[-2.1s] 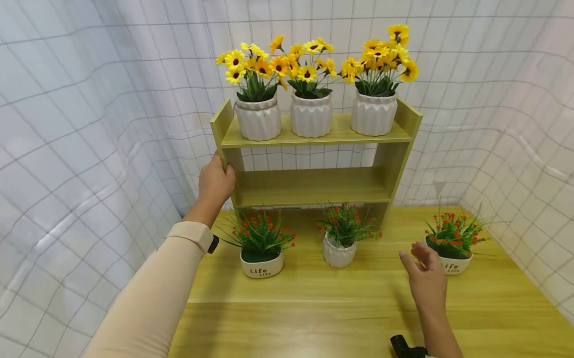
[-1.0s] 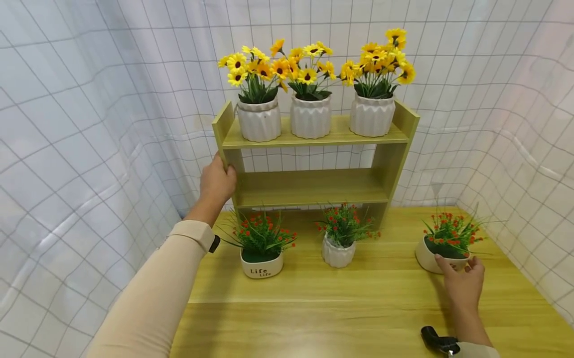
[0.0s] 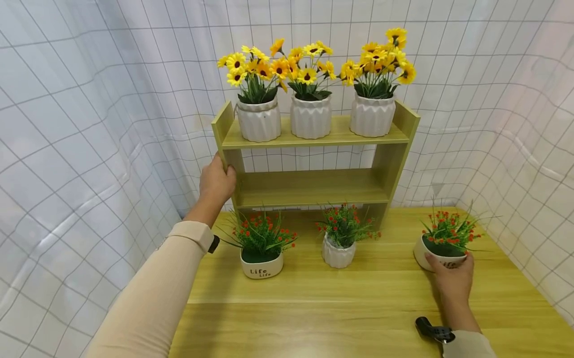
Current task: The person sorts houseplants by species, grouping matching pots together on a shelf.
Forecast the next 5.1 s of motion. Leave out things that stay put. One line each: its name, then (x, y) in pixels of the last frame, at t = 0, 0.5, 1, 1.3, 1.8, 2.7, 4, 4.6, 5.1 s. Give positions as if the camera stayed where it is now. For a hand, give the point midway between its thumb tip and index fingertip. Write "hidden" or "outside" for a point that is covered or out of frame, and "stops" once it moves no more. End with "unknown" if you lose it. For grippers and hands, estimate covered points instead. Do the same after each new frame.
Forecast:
red-flowered plant in oval 'Life' pot: (445, 247) (445, 242) (442, 221) (432, 211) (414, 202) (381, 198) (361, 175) (360, 170) (360, 170)
right hand: (440, 250) (440, 244) (433, 227) (425, 219) (408, 209) (380, 205) (358, 178) (356, 174) (363, 174)

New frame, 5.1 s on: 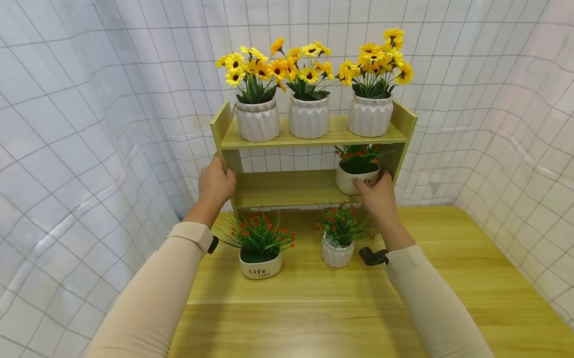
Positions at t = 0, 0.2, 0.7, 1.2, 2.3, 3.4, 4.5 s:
right hand: (362, 173) (370, 180) (387, 214) (373, 241) (336, 249) (329, 238) (327, 237)

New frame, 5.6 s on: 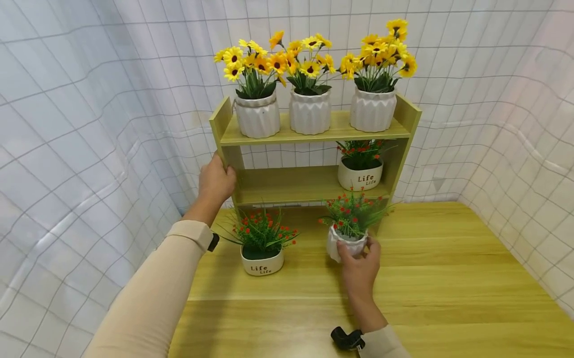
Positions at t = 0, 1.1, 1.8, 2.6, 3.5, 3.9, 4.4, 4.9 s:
red-flowered plant in round ribbed white pot: (349, 232) (324, 182) (317, 175) (315, 169) stops
right hand: (341, 238) (317, 186) (309, 176) (309, 167) (313, 198) (303, 230) (280, 254) (266, 259)

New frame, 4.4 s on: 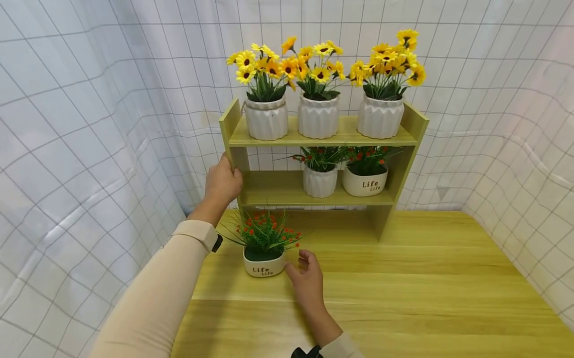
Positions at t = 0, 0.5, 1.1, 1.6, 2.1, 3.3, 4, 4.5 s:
red-flowered plant in oval 'Life' pot: (265, 250) (265, 250) (264, 247) (262, 244) (263, 242) (297, 232) (287, 194) (278, 184)
right hand: (283, 255) (268, 260) (264, 254) (259, 248) (259, 244) (292, 234) (283, 196) (274, 188)

